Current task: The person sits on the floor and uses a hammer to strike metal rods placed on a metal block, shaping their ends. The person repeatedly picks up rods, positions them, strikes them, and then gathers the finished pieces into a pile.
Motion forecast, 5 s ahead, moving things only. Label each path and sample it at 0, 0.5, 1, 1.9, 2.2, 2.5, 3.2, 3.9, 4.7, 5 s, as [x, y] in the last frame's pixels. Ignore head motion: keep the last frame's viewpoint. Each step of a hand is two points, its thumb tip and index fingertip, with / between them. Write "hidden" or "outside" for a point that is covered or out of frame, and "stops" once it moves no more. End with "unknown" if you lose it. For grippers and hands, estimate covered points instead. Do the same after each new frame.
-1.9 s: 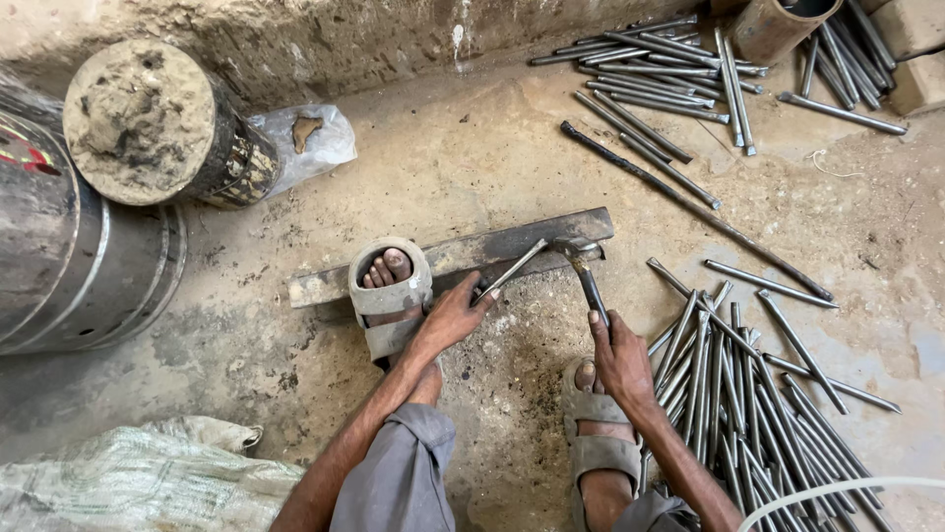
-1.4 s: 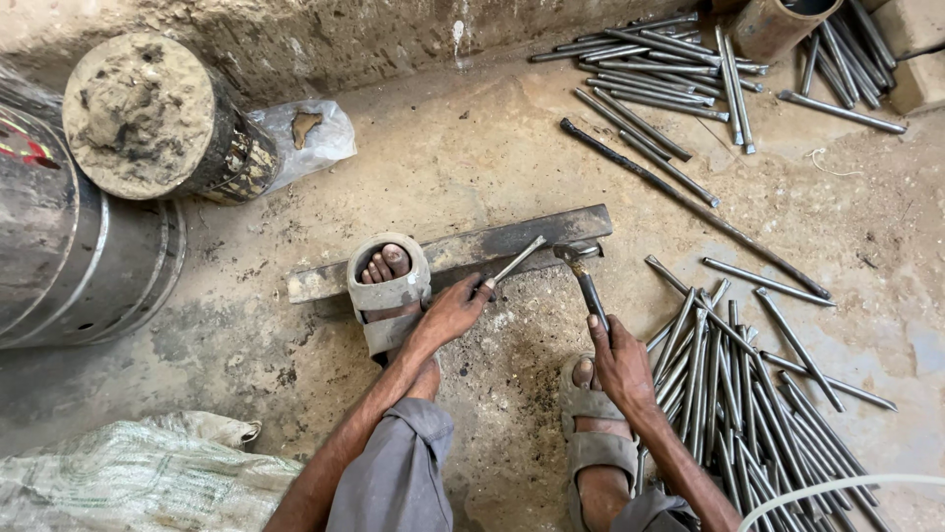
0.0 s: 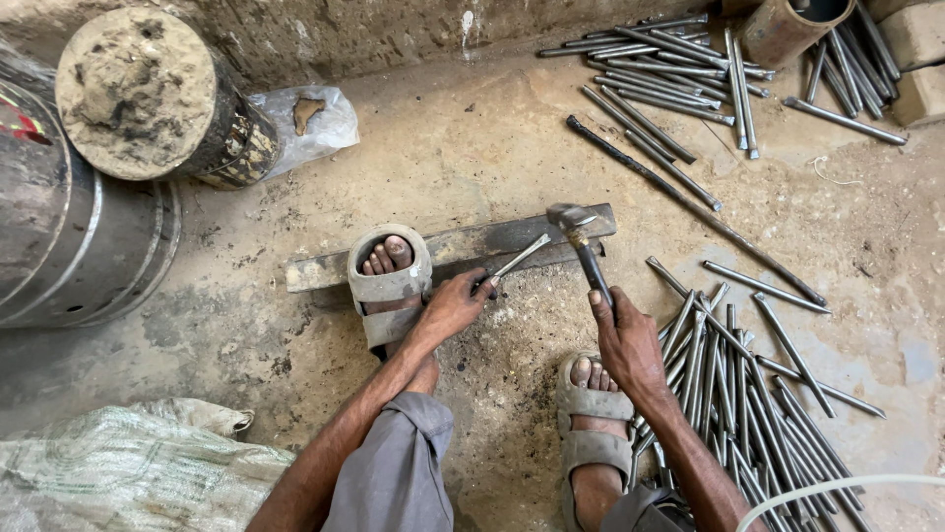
hammer with dark handle: [588, 260] [580, 269] [581, 264] [625, 239] [592, 256] [604, 266] [590, 261] [588, 290] [554, 328] [555, 326]
left hand: [494, 284]/[485, 270] [495, 281]/[487, 265] [495, 283]/[486, 271] [490, 286]/[483, 276] [487, 287]/[480, 277] [491, 285]/[482, 273] [479, 292]/[470, 276] [494, 283]/[486, 290] [465, 270]/[465, 300] [472, 276]/[469, 302]
right hand: [598, 300]/[600, 304] [592, 304]/[599, 309] [592, 296]/[598, 307] [624, 287]/[617, 290] [600, 293]/[601, 299] [604, 308]/[606, 280] [596, 293]/[599, 305] [598, 324]/[601, 329] [562, 358]/[581, 354] [562, 359]/[582, 352]

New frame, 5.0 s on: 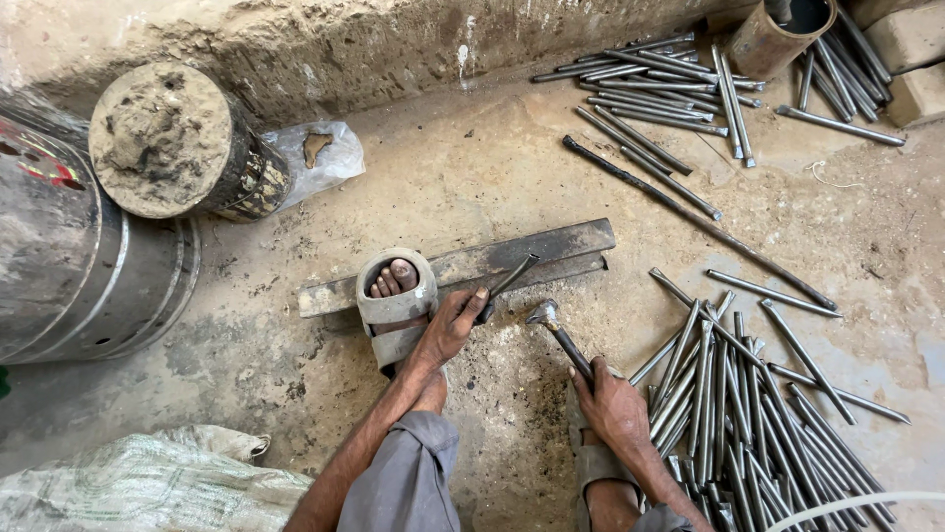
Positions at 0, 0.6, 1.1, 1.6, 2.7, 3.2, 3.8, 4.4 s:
hammer with dark handle: [565, 341] [566, 343] [567, 345] [565, 342] [565, 343] [585, 338] [615, 326] [616, 327]
steel rod with flattened tip: [508, 279] [513, 270] [516, 277] [523, 289] [522, 294] [540, 291] [571, 272] [573, 273]
left hand: [479, 295]/[478, 321] [485, 299]/[488, 290] [494, 308]/[485, 282] [503, 308]/[492, 286] [500, 316]/[488, 295] [521, 311]/[507, 290] [558, 292]/[544, 278] [560, 294]/[544, 279]
right hand: [574, 374]/[595, 367] [575, 376]/[594, 369] [576, 375]/[594, 370] [578, 376]/[595, 371] [576, 375]/[593, 370] [595, 370]/[614, 368] [621, 354]/[644, 352] [623, 357]/[644, 358]

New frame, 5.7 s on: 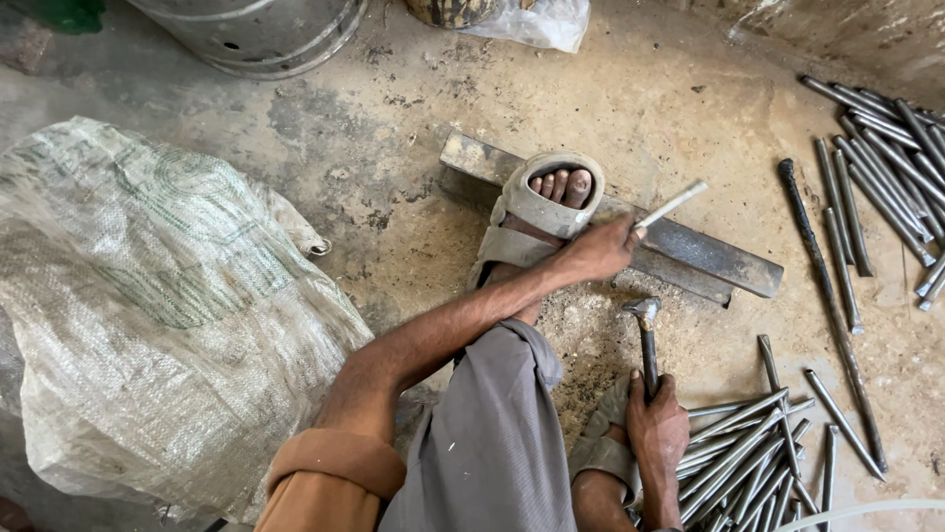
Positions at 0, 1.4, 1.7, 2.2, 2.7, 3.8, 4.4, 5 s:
hammer with dark handle: [648, 349] [646, 346] [646, 345] [631, 352] [632, 330] [645, 283] [656, 278] [678, 269]
steel rod with flattened tip: [664, 208] [680, 228] [676, 243] [601, 286] [587, 237] stops
left hand: [639, 236]/[629, 241] [639, 254]/[636, 253] [643, 261]/[638, 264] [557, 283]/[566, 264] [547, 249]/[543, 225] [553, 253]/[548, 233] [554, 251]/[549, 231] [559, 251]/[564, 235]
right hand: [637, 376]/[656, 386] [637, 375]/[651, 390] [637, 375]/[653, 388] [619, 388]/[612, 386] [624, 368]/[618, 368] [635, 306]/[618, 323] [647, 307]/[636, 311] [671, 302]/[665, 310]

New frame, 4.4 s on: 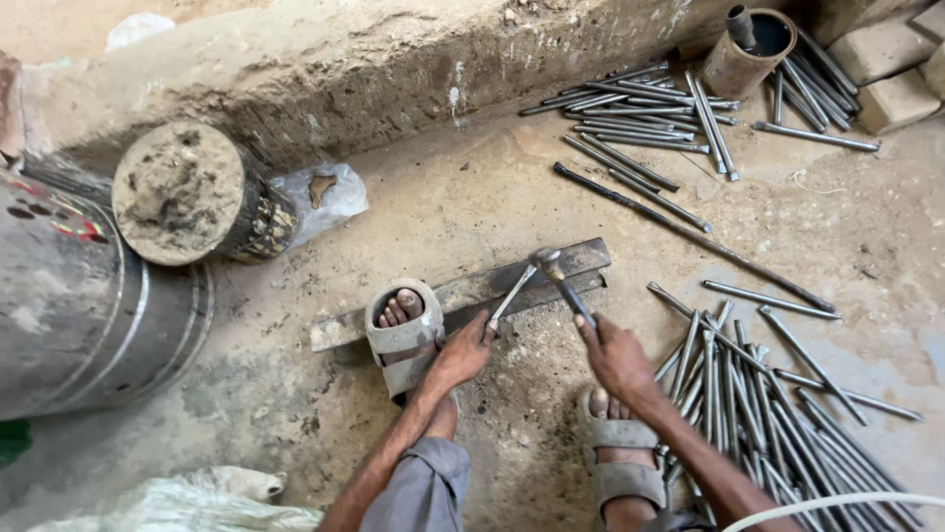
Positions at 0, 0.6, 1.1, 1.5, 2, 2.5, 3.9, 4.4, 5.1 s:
hammer with dark handle: [569, 293] [571, 277] [575, 295] [571, 302] [581, 303] [576, 295] [582, 309] [574, 301] [588, 299]
steel rod with flattened tip: [511, 296] [513, 297] [513, 296] [505, 288] [510, 296] [511, 299] [513, 303] [514, 303] [488, 346]
left hand: [491, 330]/[480, 316] [493, 327]/[491, 311] [493, 325]/[485, 311] [486, 319]/[481, 307] [483, 330]/[474, 317] [490, 326]/[480, 312] [494, 325]/[486, 312] [496, 322]/[487, 310] [471, 346]/[486, 365]
right hand: [578, 319]/[581, 326] [584, 305]/[593, 311] [585, 317]/[595, 332] [579, 326]/[586, 349] [596, 335]/[595, 346] [593, 325]/[598, 335] [598, 333]/[600, 345] [587, 323]/[596, 345] [597, 325]/[600, 344]

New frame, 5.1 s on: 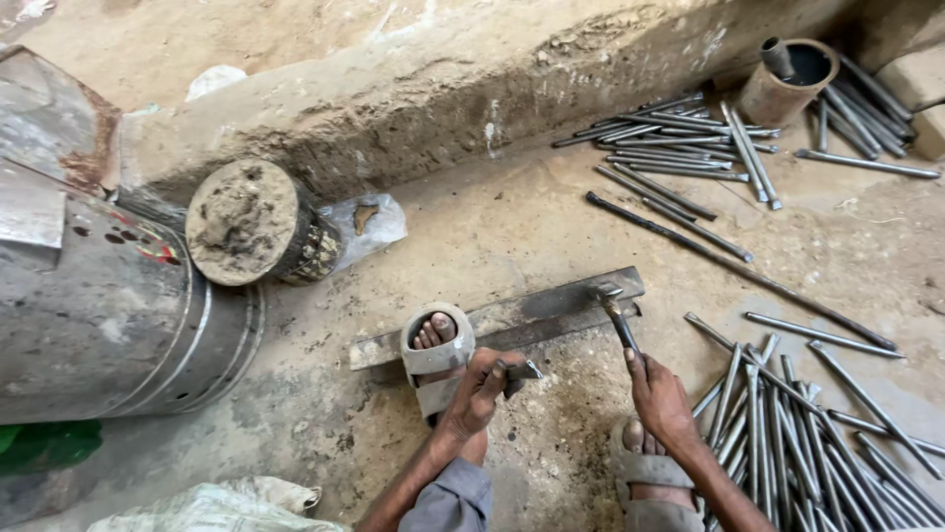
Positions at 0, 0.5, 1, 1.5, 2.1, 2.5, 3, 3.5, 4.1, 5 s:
hammer with dark handle: [622, 327] [622, 330] [615, 324] [594, 324] [605, 306] [599, 316] [596, 320] [602, 322] [601, 331] [601, 339]
steel rod with flattened tip: [518, 371] [530, 328] [534, 317] [535, 318] [536, 318] [534, 320] [536, 318] [534, 320] [535, 317] [515, 340]
left hand: [501, 370]/[516, 390] [504, 340]/[513, 369] [506, 344]/[502, 330] [503, 347]/[500, 329] [500, 350]/[498, 328] [499, 348]/[501, 324] [497, 345]/[503, 323] [496, 347]/[503, 330] [497, 344]/[500, 323] [502, 357]/[498, 348]
right hand: [631, 353]/[634, 374] [629, 355]/[630, 380] [629, 354]/[632, 380] [613, 353]/[617, 382] [632, 350]/[624, 349] [615, 339]/[618, 363] [610, 342]/[621, 356] [618, 341]/[624, 370] [615, 357]/[624, 385] [616, 367]/[615, 381]

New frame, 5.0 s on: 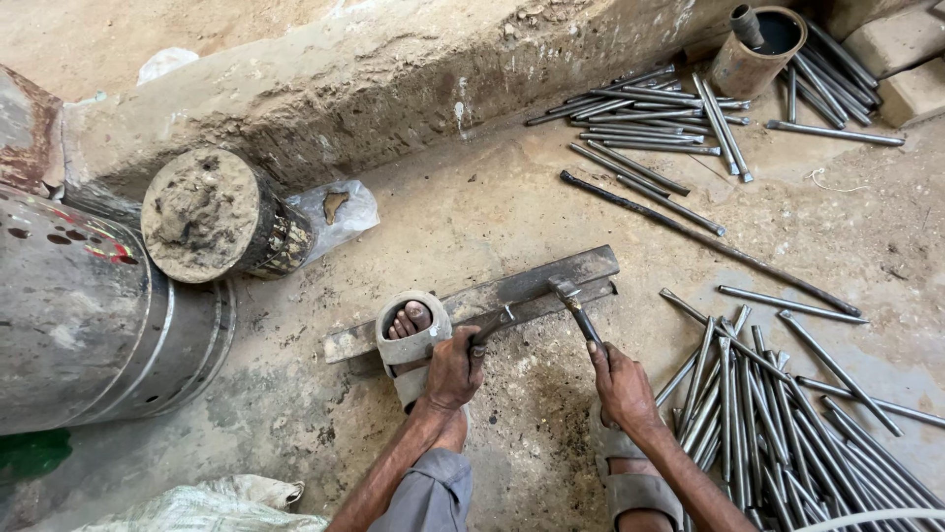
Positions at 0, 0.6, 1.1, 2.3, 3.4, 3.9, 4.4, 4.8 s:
hammer with dark handle: [582, 319] [695, 360] [714, 378] [715, 352] hidden outside outside outside
steel rod with flattened tip: [492, 325] [564, 308] [645, 371] stops
left hand: [483, 342]/[478, 333] [549, 345]/[541, 345] [609, 370]/[592, 349] [422, 511]/[422, 498] [433, 344]/[436, 335] [427, 348]/[429, 340] [413, 358]/[415, 348] [409, 366]/[410, 357]
right hand: [596, 346]/[597, 359] [708, 397]/[696, 427] [725, 426]/[713, 462] [714, 369]/[717, 381] [643, 487]/[648, 508] outside outside outside

